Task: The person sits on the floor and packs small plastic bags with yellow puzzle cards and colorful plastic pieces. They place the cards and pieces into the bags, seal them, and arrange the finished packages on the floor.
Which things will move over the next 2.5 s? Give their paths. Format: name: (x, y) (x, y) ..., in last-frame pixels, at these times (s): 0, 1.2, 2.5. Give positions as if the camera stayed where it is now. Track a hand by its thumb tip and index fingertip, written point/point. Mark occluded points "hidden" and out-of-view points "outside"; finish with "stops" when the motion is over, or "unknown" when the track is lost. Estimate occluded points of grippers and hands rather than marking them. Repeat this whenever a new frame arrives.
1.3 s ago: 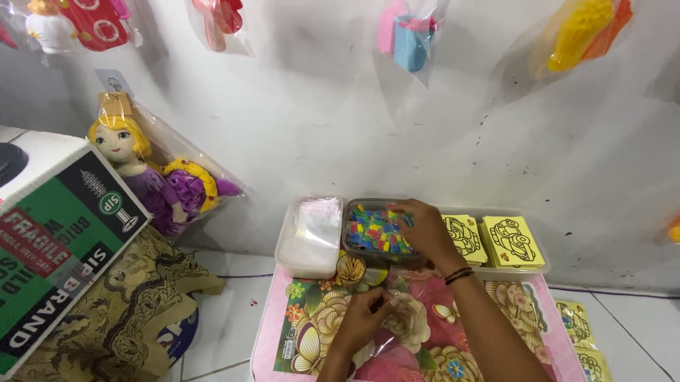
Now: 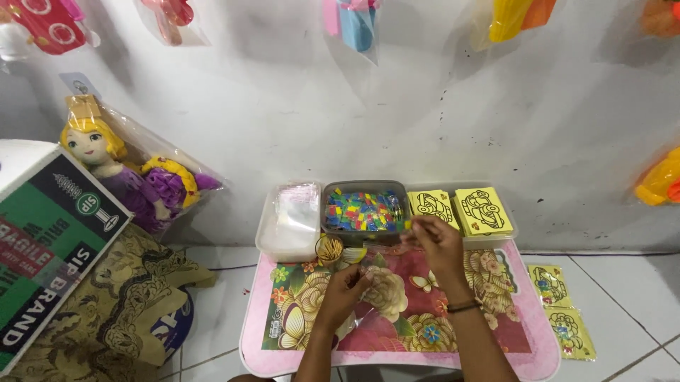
yellow card with car drawing: (431, 209) (429, 213) (425, 251)
right hand: (414, 227)/(411, 217) (428, 235)/(428, 216) (466, 259)/(453, 250)

